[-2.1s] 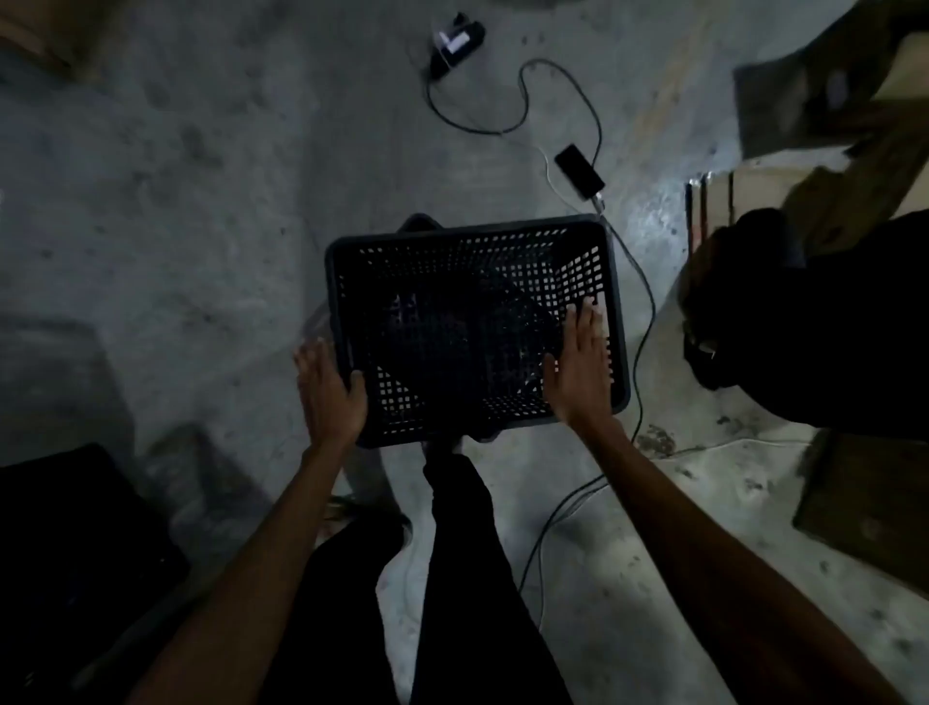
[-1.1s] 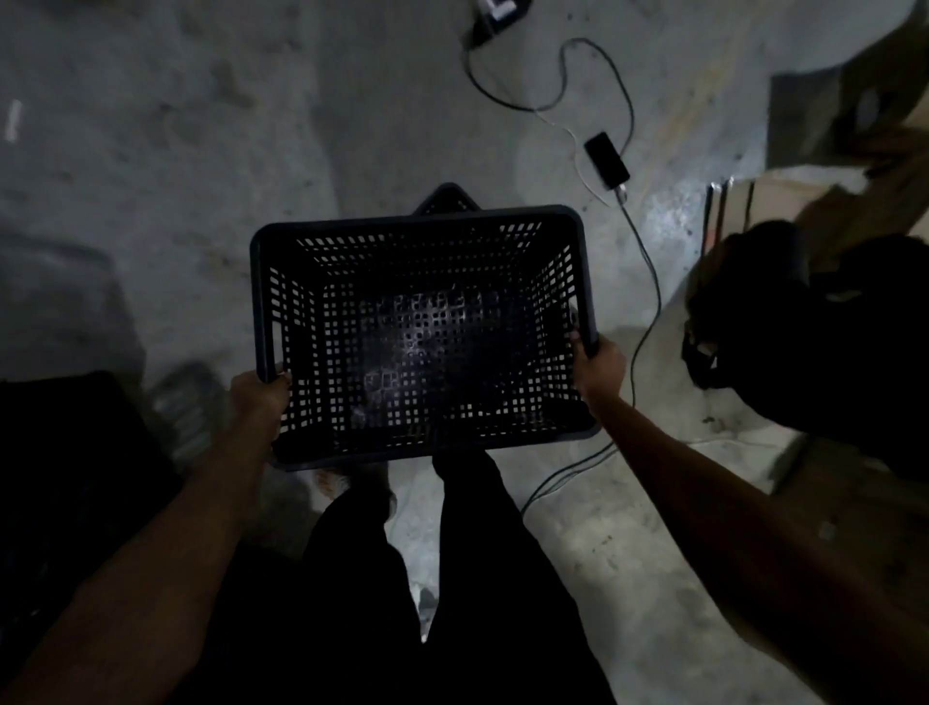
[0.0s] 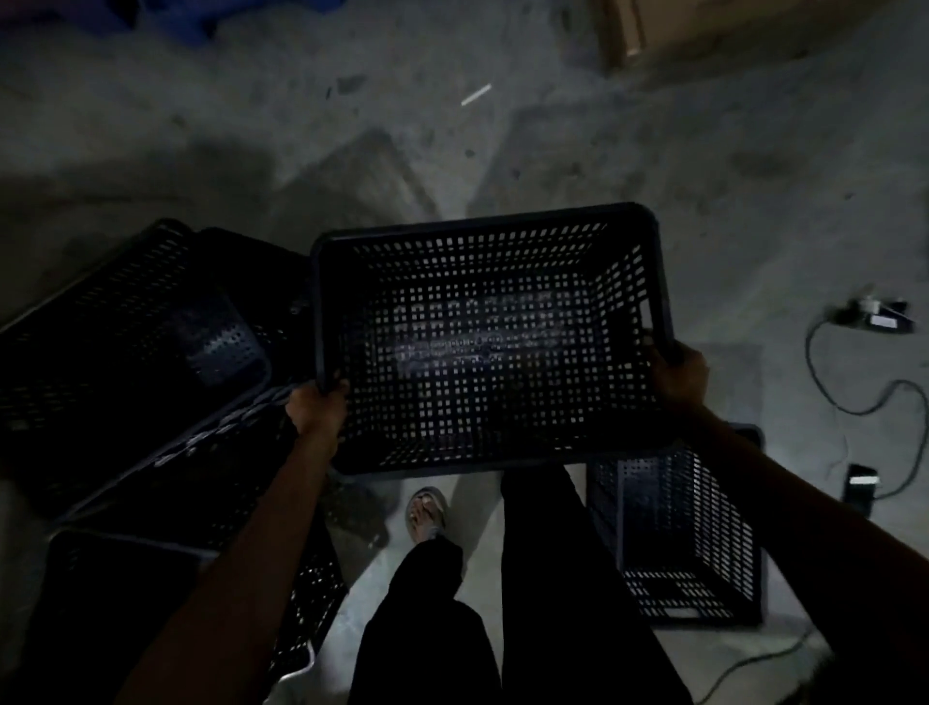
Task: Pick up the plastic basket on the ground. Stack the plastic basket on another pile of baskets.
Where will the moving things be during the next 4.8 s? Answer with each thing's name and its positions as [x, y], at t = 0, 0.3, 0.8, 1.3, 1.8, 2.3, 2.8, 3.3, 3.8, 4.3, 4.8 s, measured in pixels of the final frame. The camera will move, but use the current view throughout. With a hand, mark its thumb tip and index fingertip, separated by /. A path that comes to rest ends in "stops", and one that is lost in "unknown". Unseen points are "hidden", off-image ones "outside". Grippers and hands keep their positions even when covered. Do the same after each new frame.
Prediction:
black perforated plastic basket: [493, 342] [473, 285] [458, 292] [458, 288] [464, 274] [464, 274] [464, 274] [464, 274] [464, 274] hidden hidden
black perforated plastic basket: [123, 363] [123, 363] [123, 363] [123, 363] [123, 363] [123, 363] [123, 363] [224, 351] [311, 275] [465, 272] [460, 286]
left hand: [344, 379]/[335, 389] [371, 318]/[356, 324] [371, 317]/[349, 333] [381, 343]/[370, 353] [329, 509]/[329, 503] [88, 570]/[90, 555] [6, 468]/outside outside/[4, 449] [98, 347]/[93, 364] [324, 304]/[312, 309] [340, 307]/[328, 317]
right hand: [644, 337]/[648, 339] [583, 275]/[586, 278] [551, 281]/[555, 287] [532, 334]/[550, 314] [412, 431]/[416, 384] [247, 439]/[250, 391] [189, 326]/[215, 287] [221, 291]/[232, 280] [374, 195]/[392, 206] [580, 206]/[585, 213] [581, 222]/[584, 231]

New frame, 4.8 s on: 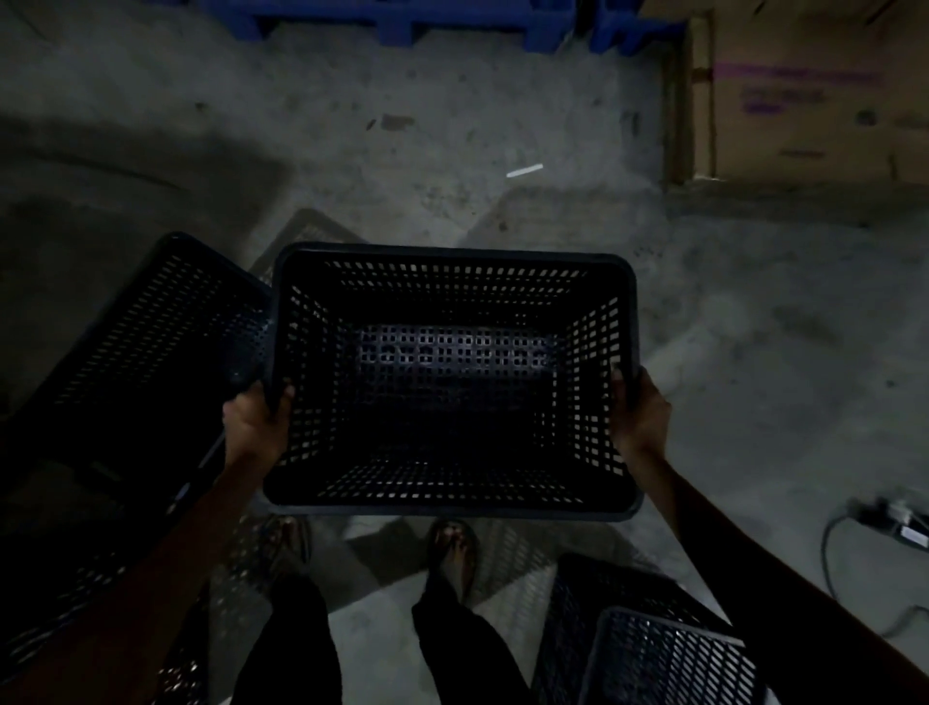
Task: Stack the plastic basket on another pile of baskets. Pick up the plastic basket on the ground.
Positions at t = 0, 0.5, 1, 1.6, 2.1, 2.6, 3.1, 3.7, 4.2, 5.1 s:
black perforated plastic basket: [646, 640] [646, 640] [646, 640] [646, 640] [646, 640] [646, 640] [646, 640] [646, 640] [646, 640] outside
left hand: [285, 391]/[266, 397] [275, 391]/[249, 391] [279, 392]/[250, 344] [279, 386]/[248, 344] [283, 394]/[252, 350] [276, 397]/[255, 345] [284, 406]/[269, 343] [567, 640]/[612, 577] outside/[705, 677] outside
right hand: [624, 370]/[623, 378] [608, 374]/[623, 369] [607, 386]/[640, 349] [609, 383]/[640, 347] [607, 402]/[644, 364] [599, 397]/[623, 356] [583, 403]/[615, 357] outside outside outside

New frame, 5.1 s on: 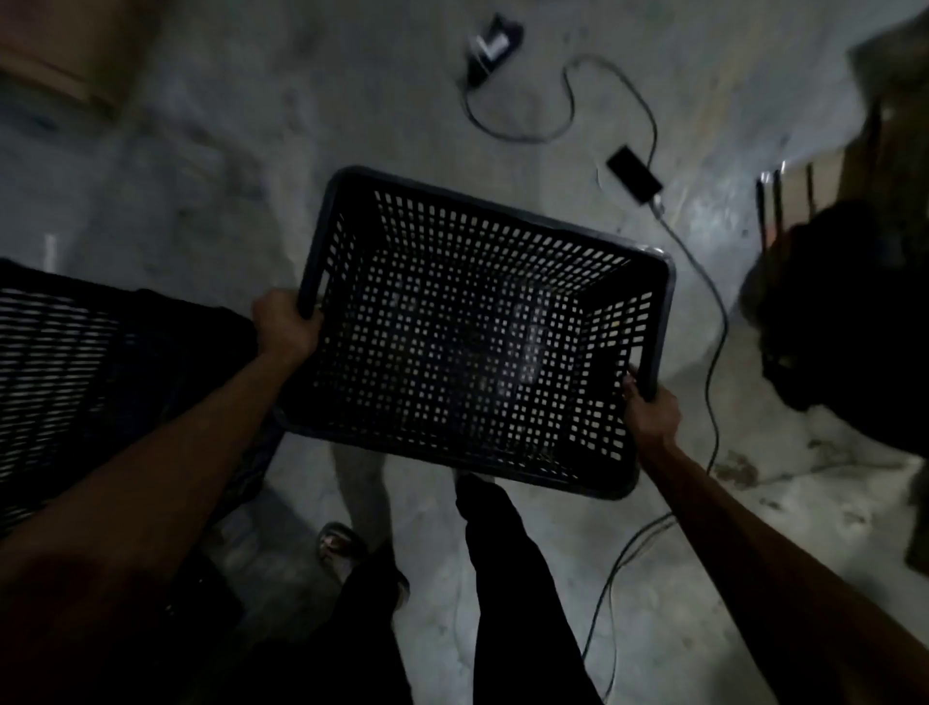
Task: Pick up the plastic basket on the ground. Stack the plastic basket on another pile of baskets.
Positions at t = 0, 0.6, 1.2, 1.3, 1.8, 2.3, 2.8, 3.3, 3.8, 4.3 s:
black perforated plastic basket: [476, 334] outside outside outside [39, 434] [68, 440] [85, 431] [105, 429] [123, 435] [116, 429]
left hand: [312, 312]/[319, 312] outside outside outside outside outside outside outside outside outside
right hand: [622, 380]/[625, 375] outside outside outside outside outside outside outside outside outside

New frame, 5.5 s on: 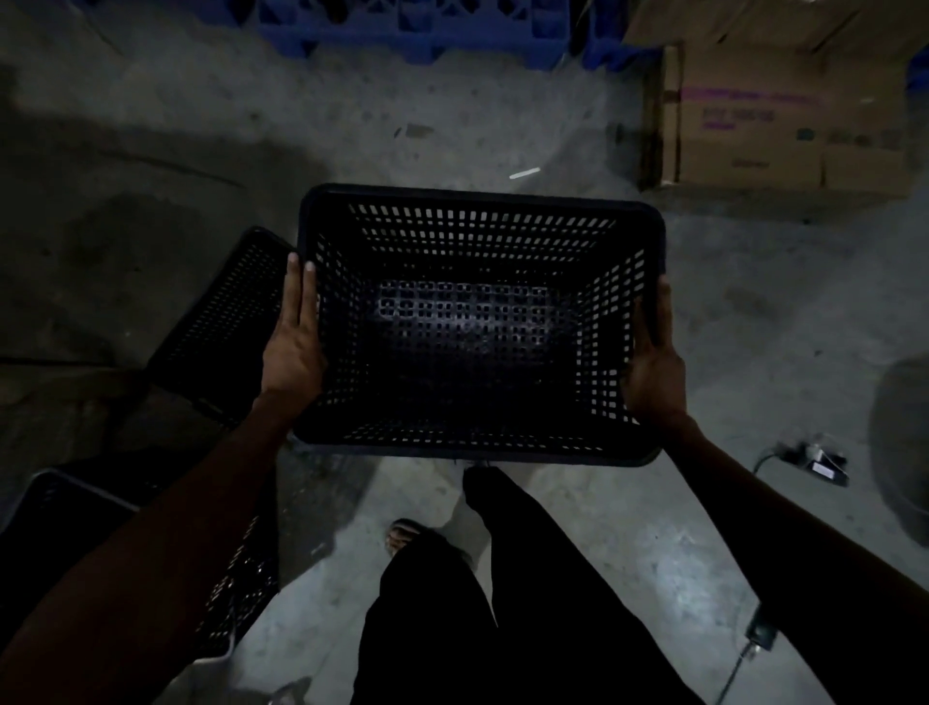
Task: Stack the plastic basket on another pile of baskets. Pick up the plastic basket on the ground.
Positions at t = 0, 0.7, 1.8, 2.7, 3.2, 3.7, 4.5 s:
black perforated plastic basket: [479, 326] [497, 314] stops
black perforated plastic basket: [61, 545] [61, 545] [61, 545] outside outside [460, 139] [497, 257]
left hand: [308, 339]/[310, 268] [288, 363]/[251, 309] outside outside outside outside [202, 328]/[189, 306]
right hand: [619, 343]/[641, 289] [534, 335]/[561, 278] [131, 562]/[133, 510] outside outside outside [845, 303]/[834, 309]

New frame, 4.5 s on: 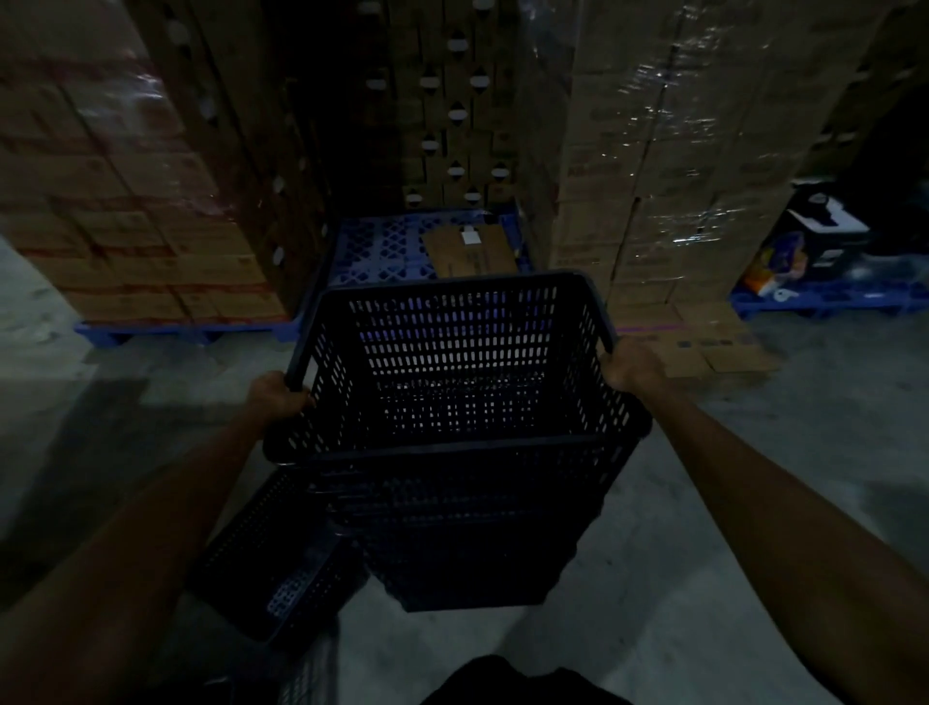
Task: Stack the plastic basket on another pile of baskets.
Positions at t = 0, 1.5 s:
left hand: [312, 402]/[304, 399] [305, 389]/[299, 343]
right hand: [601, 349]/[614, 361] [606, 376]/[604, 315]

